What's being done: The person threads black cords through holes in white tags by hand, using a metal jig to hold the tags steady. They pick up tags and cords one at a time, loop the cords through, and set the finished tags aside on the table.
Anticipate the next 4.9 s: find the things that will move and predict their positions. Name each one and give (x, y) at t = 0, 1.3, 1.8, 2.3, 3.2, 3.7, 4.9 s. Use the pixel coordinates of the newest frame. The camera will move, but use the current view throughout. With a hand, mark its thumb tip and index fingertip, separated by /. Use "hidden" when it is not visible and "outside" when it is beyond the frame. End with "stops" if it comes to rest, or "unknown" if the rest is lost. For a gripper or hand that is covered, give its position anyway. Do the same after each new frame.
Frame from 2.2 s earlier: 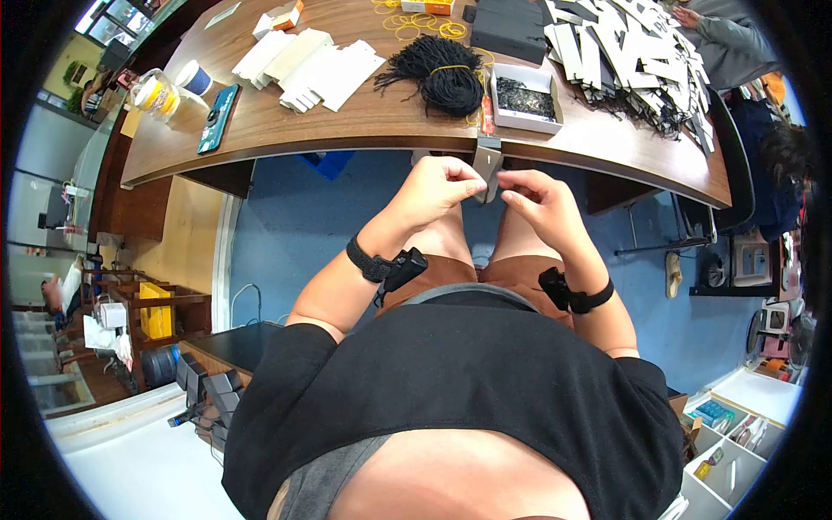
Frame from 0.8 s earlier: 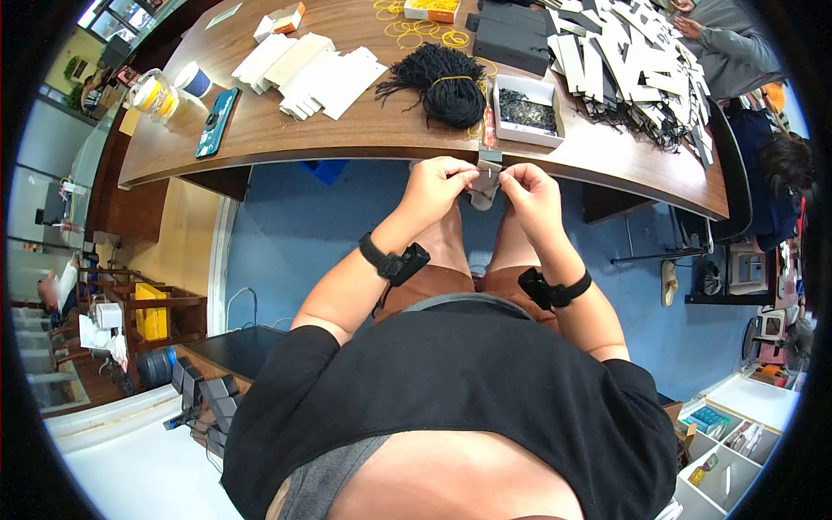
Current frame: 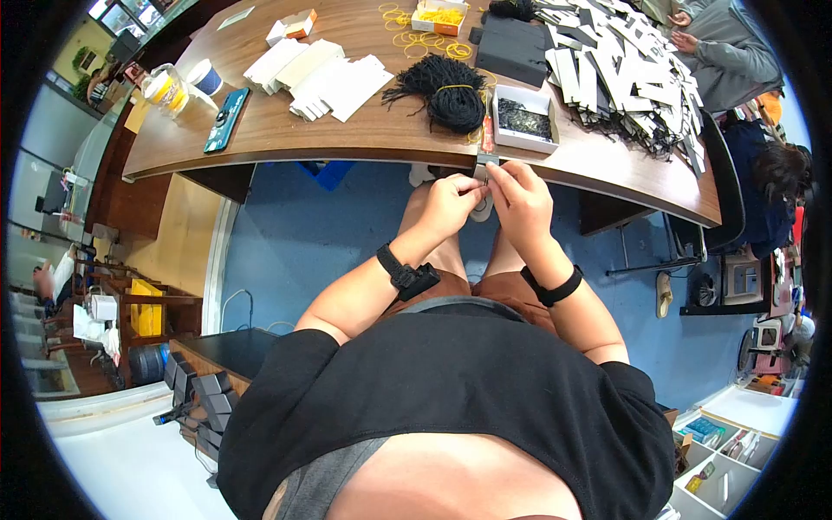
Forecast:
white paper tag: (481, 182) (472, 207) (479, 206) (481, 214) (485, 229) hidden hidden
black cord: (482, 187) (487, 192) (488, 193) (477, 208) (515, 236) hidden hidden
white paper tag: hidden hidden hidden hidden hidden (371, 93) (473, 183)
left hand: (484, 190)/(485, 189) (463, 213)/(464, 216) (450, 193)/(453, 198) (459, 198)/(475, 205) (487, 232)/(488, 223) (361, 114)/(347, 108) (460, 191)/(452, 188)
right hand: (496, 185)/(495, 171) (502, 181)/(499, 183) (506, 194)/(484, 173) (473, 206)/(468, 195) (506, 233)/(510, 224) (582, 129)/(598, 108) (459, 130)/(461, 117)

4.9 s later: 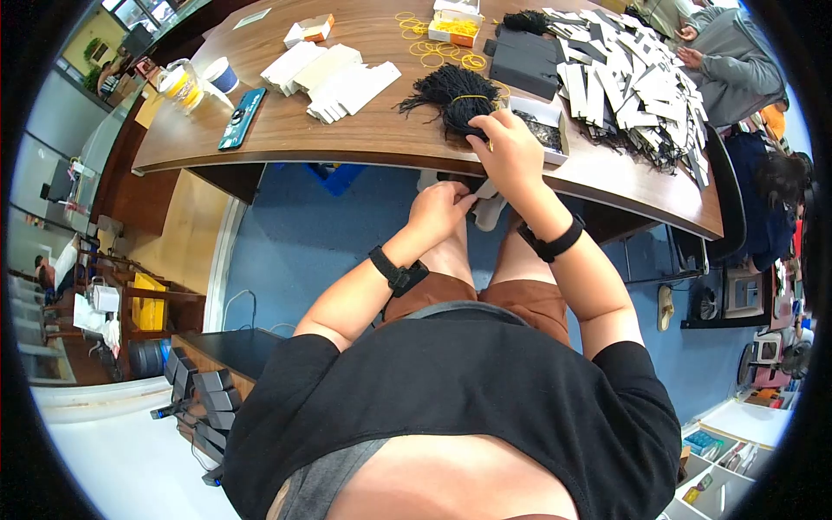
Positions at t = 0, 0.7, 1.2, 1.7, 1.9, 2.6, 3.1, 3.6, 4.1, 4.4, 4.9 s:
black cord: hidden (466, 135) (466, 189) (489, 199) (512, 219) (470, 255) (490, 236) (493, 229) (522, 218) (496, 208) (516, 222)
bundle of black cords: (458, 96) (458, 96) (447, 119) (453, 96) stops
left hand: (472, 199)/(465, 195) (471, 191)/(478, 202) (470, 147)/(490, 158) (441, 99)/(439, 109) (427, 87)/(420, 91) (500, 187)/(508, 201) (494, 169)/(508, 180) (474, 150)/(493, 165) (511, 215)/(513, 235) (509, 218)/(510, 234) (520, 239)/(519, 253)
right hand: (475, 139)/(477, 126) (471, 132)/(473, 132) (470, 207)/(476, 202) (498, 207)/(501, 205) (530, 211)/(533, 208) (500, 273)/(502, 269) (506, 248)/(507, 239) (502, 234)/(503, 236) (522, 222)/(521, 208) (553, 201)/(543, 214) (524, 211)/(503, 215)

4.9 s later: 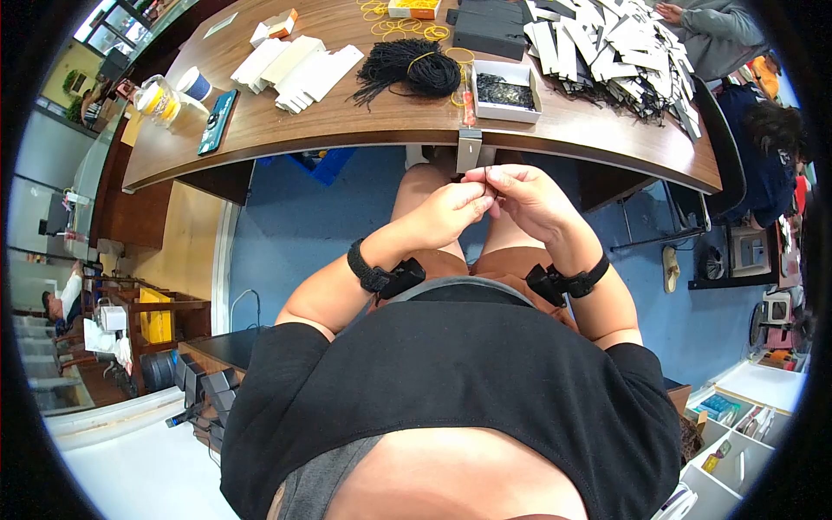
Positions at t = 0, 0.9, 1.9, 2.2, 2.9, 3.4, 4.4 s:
black cord: (486, 183) (495, 133) (466, 161) (457, 168) (462, 151) (466, 137) (473, 150)
left hand: (492, 201)/(494, 217) (475, 159)/(482, 126) (481, 140)/(480, 145) (472, 135)/(472, 142) (471, 138)/(470, 140) (469, 143)/(469, 141) (470, 151)/(477, 151)
right hand: (492, 171)/(471, 178) (493, 153)/(489, 142) (502, 99)/(502, 94) (497, 97)/(498, 101) (518, 69)/(512, 59) (517, 110)/(503, 97) (486, 143)/(478, 140)

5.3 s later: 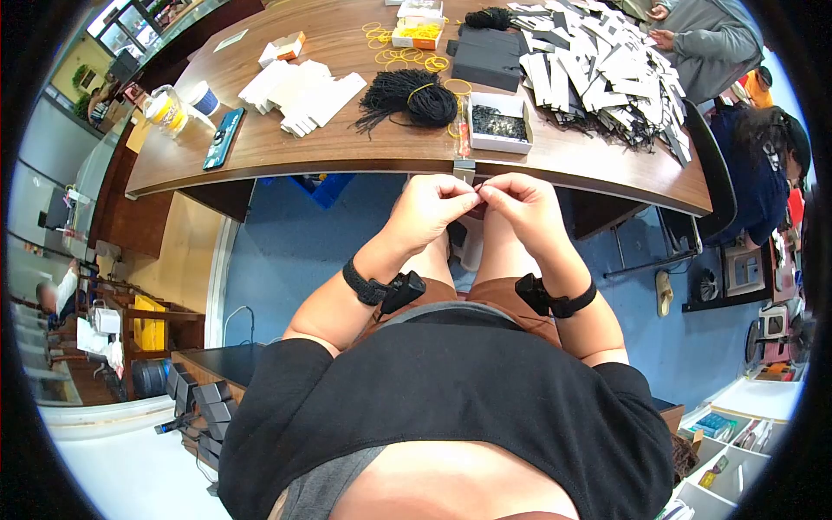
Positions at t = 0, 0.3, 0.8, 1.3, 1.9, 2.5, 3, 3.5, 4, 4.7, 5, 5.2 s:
black cord: (477, 190) (477, 191) (437, 227) (430, 231) (425, 230) (448, 237) (466, 202) (456, 202) (461, 212) (460, 198) stops
left hand: (475, 197)/(481, 202) (475, 200)/(481, 205) (471, 206)/(478, 208) (468, 206)/(475, 208) (457, 190)/(460, 198) (463, 184)/(471, 190) (469, 212)/(471, 208) (461, 206)/(461, 204) (462, 215)/(461, 210) (460, 203)/(464, 201) stops
right hand: (484, 192)/(479, 189) (491, 193)/(483, 181) (489, 199)/(487, 188) (489, 201)/(488, 186) (489, 202)/(491, 200) (489, 216)/(489, 211) (475, 206)/(478, 199) (471, 207)/(473, 201) (467, 212)/(472, 208) (471, 196)/(472, 209) (477, 188)/(477, 195) (467, 205)/(467, 198)

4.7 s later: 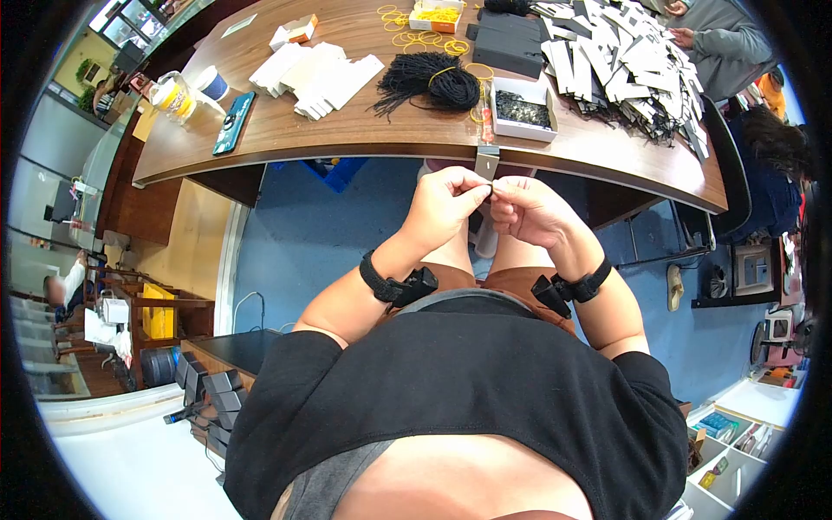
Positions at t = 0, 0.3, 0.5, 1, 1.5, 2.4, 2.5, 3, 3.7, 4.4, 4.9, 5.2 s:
black cord: (486, 186) (482, 183) (485, 183) (489, 190) (490, 180) (472, 186) (474, 186) (490, 186) (504, 193) (489, 180) (483, 180) (480, 182)
right hand: (498, 183)/(499, 197) (504, 176)/(503, 183) (494, 193)/(493, 186) (498, 188)/(500, 184) (503, 183)/(506, 178) (535, 174)/(527, 173) (511, 182)/(505, 170) (497, 194)/(496, 177) (503, 180)/(503, 182) (497, 192)/(496, 185) (495, 173)/(494, 161) (494, 173)/(494, 163)

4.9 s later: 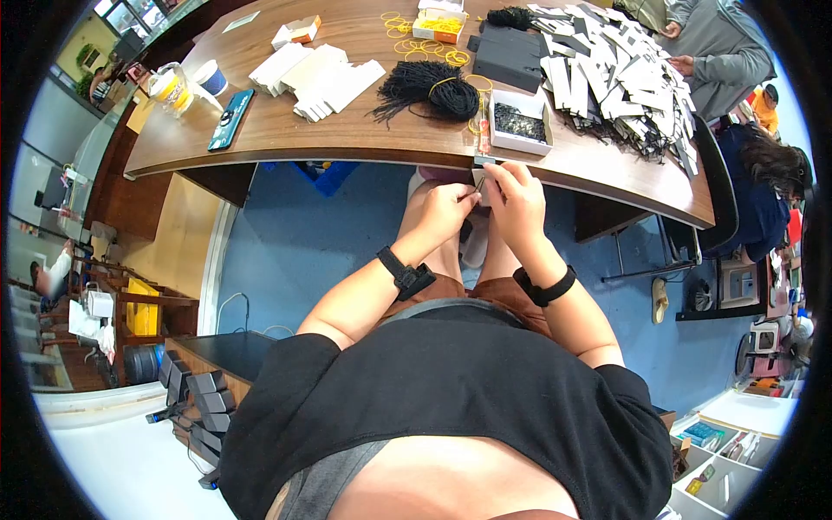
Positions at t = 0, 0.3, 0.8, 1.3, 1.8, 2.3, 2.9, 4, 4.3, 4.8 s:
white paper tag: (480, 181) (474, 183) (469, 201) (466, 207) (487, 203) (478, 214) (467, 229) hidden hidden hidden
black cord: (478, 190) (475, 192) (468, 203) (480, 188) (465, 206) (466, 194) (501, 195) hidden hidden hidden
white paper tag: hidden hidden hidden hidden hidden hidden hidden (360, 81) (448, 139) (480, 201)
left hand: (480, 197)/(477, 195) (479, 197)/(478, 198) (472, 206)/(475, 211) (461, 204)/(463, 211) (438, 202)/(438, 209) (457, 188)/(472, 191) (478, 230)/(494, 231) (345, 92)/(336, 91) (428, 154)/(425, 154) (475, 196)/(471, 194)
right hand: (492, 183)/(491, 172) (490, 184)/(491, 173) (479, 201)/(485, 196) (494, 181)/(491, 185) (510, 184)/(507, 187) (470, 200)/(469, 179) (528, 171)/(524, 167) (547, 159)/(546, 146) (490, 193)/(492, 179) (483, 199)/(484, 203)

